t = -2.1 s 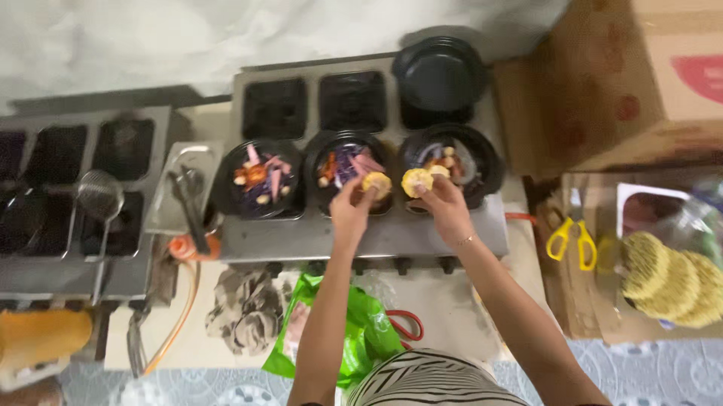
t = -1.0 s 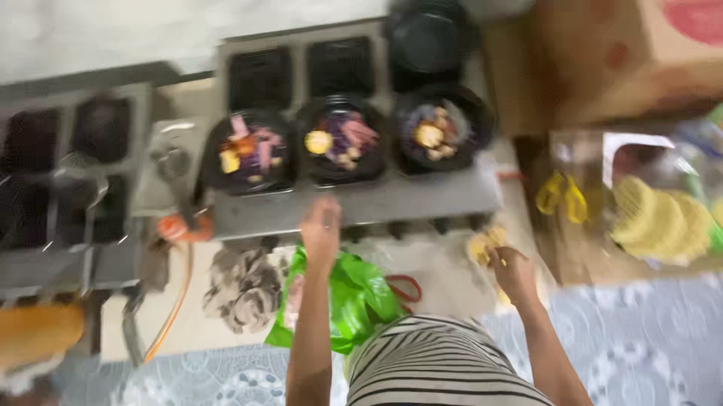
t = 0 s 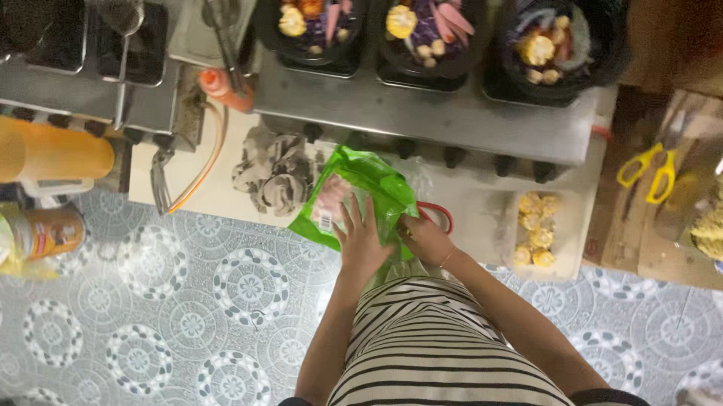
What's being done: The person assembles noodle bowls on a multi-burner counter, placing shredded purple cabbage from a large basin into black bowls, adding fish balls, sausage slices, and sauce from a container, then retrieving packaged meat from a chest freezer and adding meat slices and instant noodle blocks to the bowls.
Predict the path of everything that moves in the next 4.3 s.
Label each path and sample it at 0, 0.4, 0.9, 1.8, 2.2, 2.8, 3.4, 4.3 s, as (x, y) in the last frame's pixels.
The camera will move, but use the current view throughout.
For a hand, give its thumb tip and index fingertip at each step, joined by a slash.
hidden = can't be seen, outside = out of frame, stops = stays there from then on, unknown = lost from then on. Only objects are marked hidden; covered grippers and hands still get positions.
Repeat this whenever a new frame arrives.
bunch of rolled meat slices: hidden hidden hidden hidden hidden hidden (309, 117) (325, 29)
left hand: (390, 241)/(360, 195) (307, 201)/(298, 193) (320, 203)/(312, 198) (310, 190)/(310, 173) (315, 181)/(312, 171) (304, 176)/(306, 159) (272, 132)/(276, 85) (315, 13)/outside
right hand: (402, 234)/(405, 224) (356, 208)/(356, 198) (327, 186)/(326, 177) (323, 185)/(323, 175) (325, 189)/(322, 177) (320, 183)/(326, 180) (325, 149)/(328, 123) (331, 40)/(338, 35)

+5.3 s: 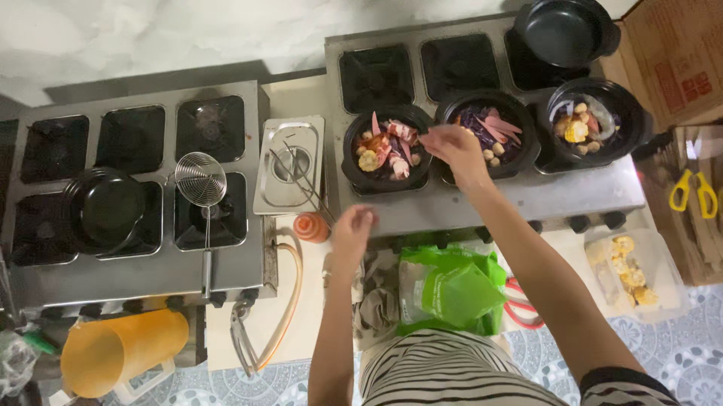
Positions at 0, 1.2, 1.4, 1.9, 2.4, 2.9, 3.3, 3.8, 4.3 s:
bunch of rolled meat slices: hidden hidden hidden hidden (496, 180) (482, 131) (477, 139) (477, 134) (483, 148)
left hand: (373, 213)/(376, 212) (412, 284)/(408, 267) (406, 282)/(404, 264) (399, 280)/(393, 264) (430, 240)/(416, 218) (435, 233)/(428, 218) (436, 230)/(430, 215) (474, 172)/(466, 161) (475, 159)/(481, 149)
right hand: (439, 146)/(432, 136) (400, 286)/(394, 277) (397, 286)/(393, 279) (403, 286)/(400, 281) (510, 193)/(501, 184) (509, 124)/(508, 111) (497, 138)/(498, 120) (477, 142)/(483, 129) (514, 136)/(507, 136)

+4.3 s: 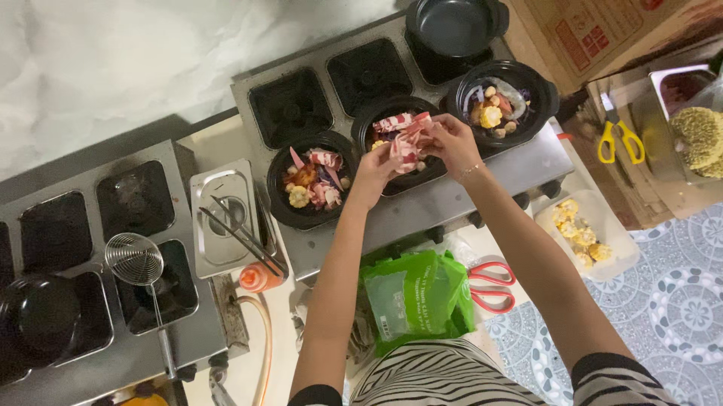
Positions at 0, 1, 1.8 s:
left hand: (401, 155)/(405, 142) (387, 152)/(385, 140) (368, 134)/(371, 126)
right hand: (431, 123)/(426, 124) (431, 141)/(431, 113) (405, 151)/(401, 132)

